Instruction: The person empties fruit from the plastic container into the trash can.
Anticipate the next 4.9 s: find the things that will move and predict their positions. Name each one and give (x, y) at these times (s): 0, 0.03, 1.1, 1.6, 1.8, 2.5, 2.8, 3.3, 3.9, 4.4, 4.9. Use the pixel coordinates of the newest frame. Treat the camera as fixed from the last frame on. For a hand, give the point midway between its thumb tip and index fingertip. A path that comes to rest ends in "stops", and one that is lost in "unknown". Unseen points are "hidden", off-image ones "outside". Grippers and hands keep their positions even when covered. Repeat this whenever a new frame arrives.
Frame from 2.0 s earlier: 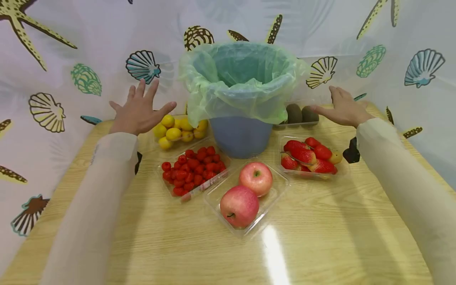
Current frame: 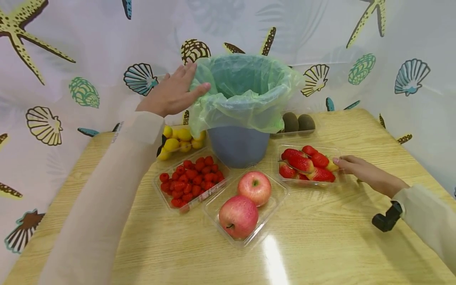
wide clear plastic container: (308, 166) (308, 166) (309, 166) (309, 165) (310, 164) (316, 155) (318, 155) (328, 151) (337, 124) (346, 93) (344, 69)
pile of red and yellow fruit: (307, 165) (307, 164) (307, 164) (307, 162) (308, 162) (314, 152) (317, 153) (326, 148) (335, 121) (344, 90) (342, 66)
right hand: (312, 158) (312, 158) (315, 166) (314, 161) (315, 156) (322, 149) (325, 149) (333, 144) (341, 120) (350, 93) (352, 74)

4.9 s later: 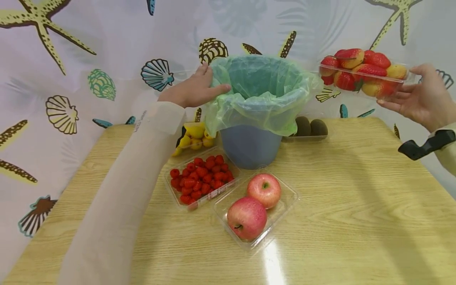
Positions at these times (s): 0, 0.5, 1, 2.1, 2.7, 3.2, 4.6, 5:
wide clear plastic container: (363, 74) (344, 58) (313, 56) (261, 75) (254, 79) stops
pile of red and yellow fruit: (361, 72) (342, 55) (312, 54) (261, 72) (252, 80) (251, 84) hidden hidden
right hand: (371, 80) (352, 64) (324, 61) (270, 62) (258, 72) (255, 72) (252, 74) (258, 68)

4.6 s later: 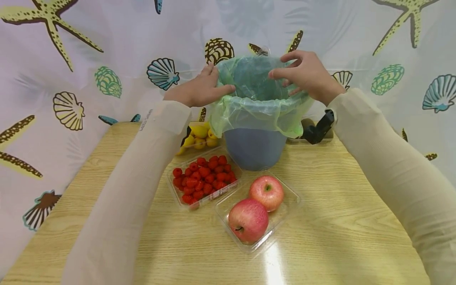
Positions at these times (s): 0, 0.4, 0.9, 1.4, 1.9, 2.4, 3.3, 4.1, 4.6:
wide clear plastic container: (258, 79) (260, 78) (271, 74) (301, 72) (348, 77) (351, 101) (355, 141) (334, 162) (327, 168)
right hand: (259, 75) (265, 69) (285, 60) (315, 67) (359, 78) unknown

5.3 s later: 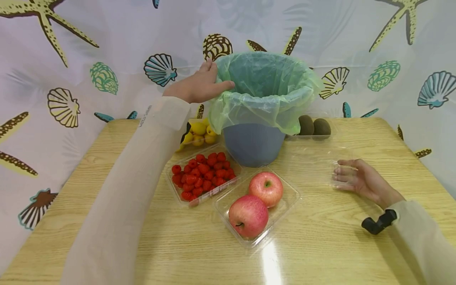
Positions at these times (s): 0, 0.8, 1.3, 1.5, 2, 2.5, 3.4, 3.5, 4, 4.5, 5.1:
narrow clear plastic container: (309, 131) (309, 131) (309, 131) (309, 131) (309, 131) (309, 131) (309, 131) (309, 131) (312, 134) (315, 137) (318, 138)
group of three brown kiwis: (309, 126) (309, 126) (309, 126) (309, 126) (309, 126) (309, 126) (309, 126) (309, 126) (310, 129) (313, 133) (317, 133)
right hand: (319, 160) (320, 164) (323, 161) (322, 156) (324, 146) (317, 132) (312, 126) (312, 126) (316, 130) (317, 139) (318, 135)

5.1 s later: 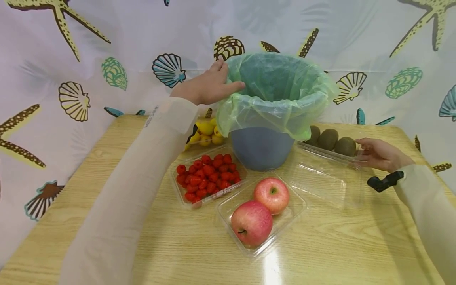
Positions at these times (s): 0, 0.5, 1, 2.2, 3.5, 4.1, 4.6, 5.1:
narrow clear plastic container: (330, 145) (331, 145) (337, 141) (376, 111) (376, 67) (338, 61) (308, 66) (294, 68)
group of three brown kiwis: (328, 139) (329, 140) (336, 135) (375, 107) (374, 63) (336, 58) (306, 63) (296, 64)
right hand: (330, 142) (329, 139) (342, 136) (383, 108) (386, 67) (348, 61) (318, 62) (305, 60)

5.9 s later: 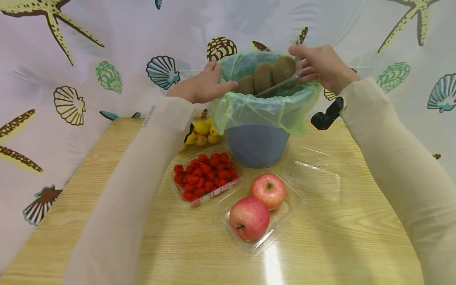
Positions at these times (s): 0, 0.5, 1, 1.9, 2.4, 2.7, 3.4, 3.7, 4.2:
narrow clear plastic container: (265, 78) (266, 79) (267, 79) (268, 78) (269, 78) (269, 75) (272, 70) (275, 63) (286, 56)
group of three brown kiwis: (264, 78) (265, 83) (266, 85) (267, 87) hidden hidden hidden hidden hidden
right hand: (272, 64) (269, 66) (266, 68) (264, 71) (264, 70) (267, 67) (283, 54) (289, 54) (300, 55)

